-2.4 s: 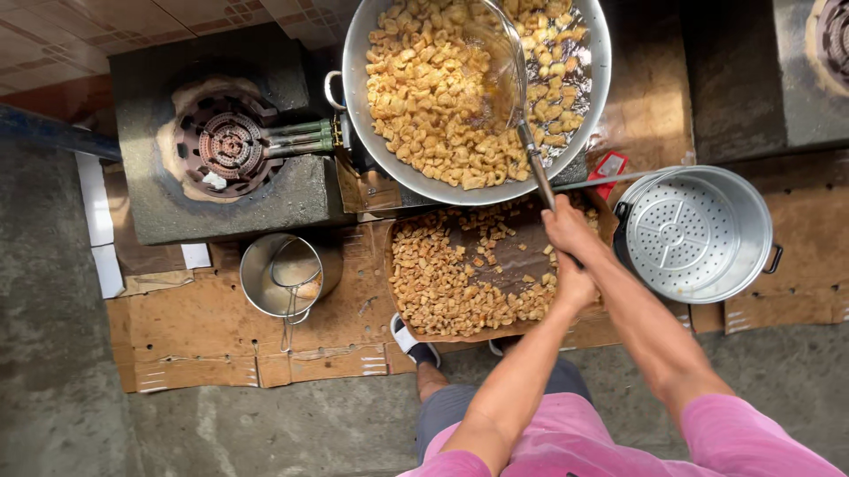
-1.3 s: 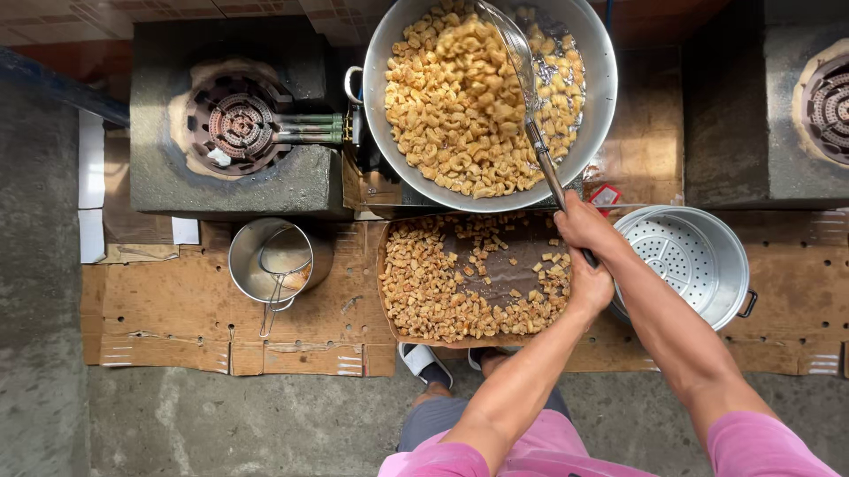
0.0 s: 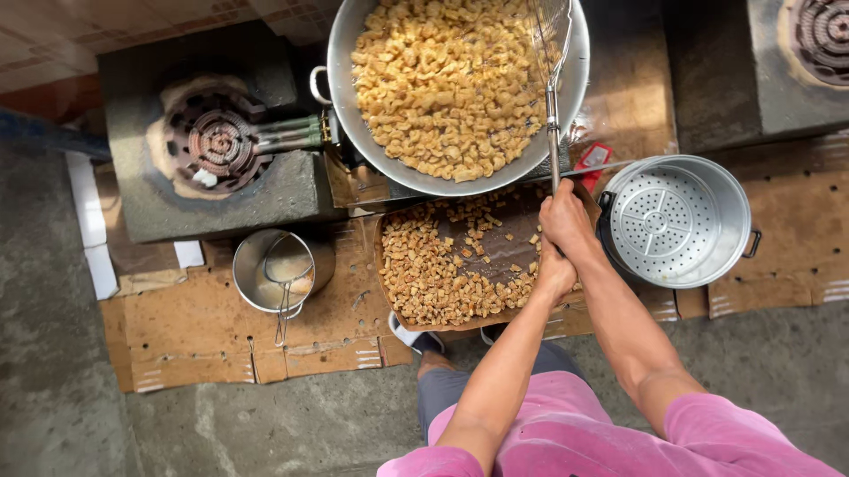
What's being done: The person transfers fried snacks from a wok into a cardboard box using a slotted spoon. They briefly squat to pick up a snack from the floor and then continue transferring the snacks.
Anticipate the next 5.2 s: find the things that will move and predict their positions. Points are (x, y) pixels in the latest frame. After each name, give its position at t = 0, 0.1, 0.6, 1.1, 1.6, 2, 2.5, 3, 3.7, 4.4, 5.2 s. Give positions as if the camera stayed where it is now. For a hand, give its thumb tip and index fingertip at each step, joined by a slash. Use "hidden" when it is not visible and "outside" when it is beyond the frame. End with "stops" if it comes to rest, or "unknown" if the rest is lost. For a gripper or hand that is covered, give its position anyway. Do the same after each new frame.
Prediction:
long-handled wire skimmer: (552, 93) (559, 96) (477, 131) (423, 107) (465, 134) (512, 142) (445, 154) (400, 108) (433, 143) (398, 147) (383, 159)
left hand: (584, 245)/(553, 216) (582, 248)/(558, 226) (438, 254)/(436, 221) (397, 260)/(387, 220) (437, 268)/(434, 241) (462, 281)/(464, 260) (365, 242)/(376, 217) (317, 242)/(325, 204) (376, 280)/(383, 255) (375, 285)/(366, 248) (393, 278)/(397, 267)
right hand: (548, 197)/(561, 192) (551, 200)/(564, 197) (447, 207)/(460, 207) (400, 206)/(409, 207) (437, 218)/(449, 219) (462, 234)/(476, 233) (392, 205)/(408, 210) (343, 192)/(353, 196) (382, 235)/(402, 231) (372, 228)/(376, 228) (451, 321)/(453, 334)

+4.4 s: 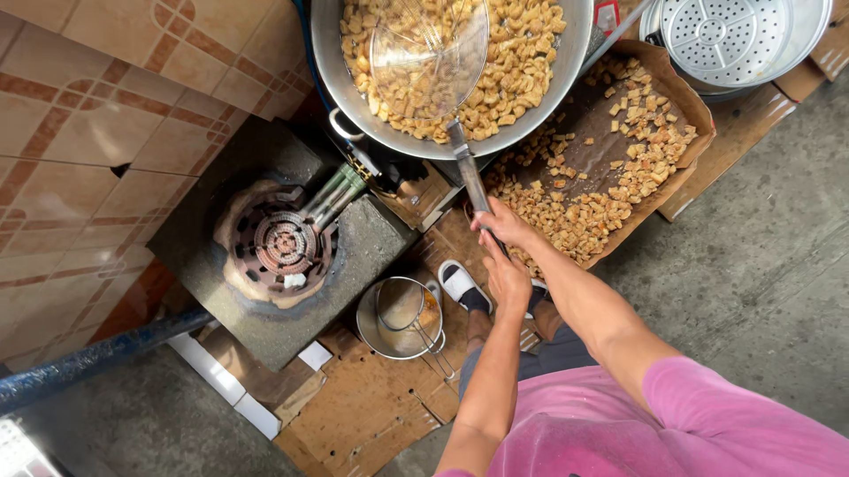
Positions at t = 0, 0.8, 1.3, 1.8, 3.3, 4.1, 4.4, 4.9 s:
long-handled wire skimmer: (452, 122) (441, 145) stops
cardboard box of fried snacks: (590, 156) (582, 177) (568, 184) (591, 192) (607, 231) (345, 367) (324, 355) (306, 291)
left hand: (514, 260)/(482, 234) (516, 248)/(512, 236) (485, 242)/(464, 242) (507, 227)/(489, 213) (508, 252)/(502, 247) (285, 440)/(281, 430) (288, 412)/(283, 408) (271, 335)/(267, 334)
right hand: (475, 212)/(476, 211) (590, 252)/(599, 263) (591, 250)/(597, 258) (628, 256)/(624, 258) (687, 268)/(691, 293) (449, 315)/(476, 324) (400, 297)/(423, 304) (362, 244)/(381, 251)

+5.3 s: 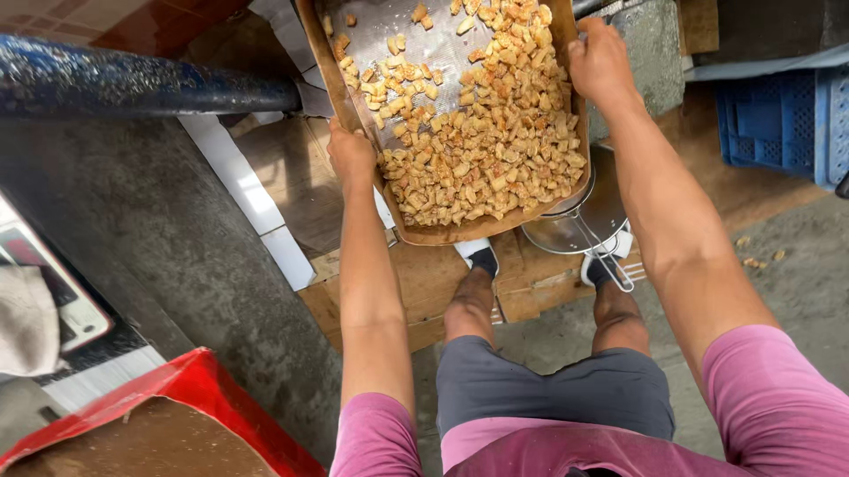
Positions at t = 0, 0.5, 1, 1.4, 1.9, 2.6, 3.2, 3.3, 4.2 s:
cardboard box of fried snacks: (454, 99) (452, 63) stops
small fried snack piece: hidden (699, 195) (699, 195) (699, 195) (699, 195) (697, 195) (711, 200) (720, 209) hidden
small bunch of fried snack pieces: (760, 261) (760, 261) (760, 261) (760, 261) (760, 261) (766, 248) (726, 215) (728, 220) hidden
left hand: (354, 137)/(334, 119) (567, 187)/(561, 157) (768, 316)/(789, 293) (783, 323)/(799, 307) (732, 245)/(749, 229) (687, 190)/(688, 177) (680, 193)/(675, 185) (685, 202)/(681, 193) (563, 252)/(516, 246)
right hand: (581, 45)/(584, 28) (640, 190)/(651, 175) (779, 352)/(790, 346) (787, 343)/(788, 339) (731, 253)/(744, 262) (736, 237)/(747, 237) (693, 206)/(695, 203) (693, 211)/(696, 207) (649, 205)/(633, 186)

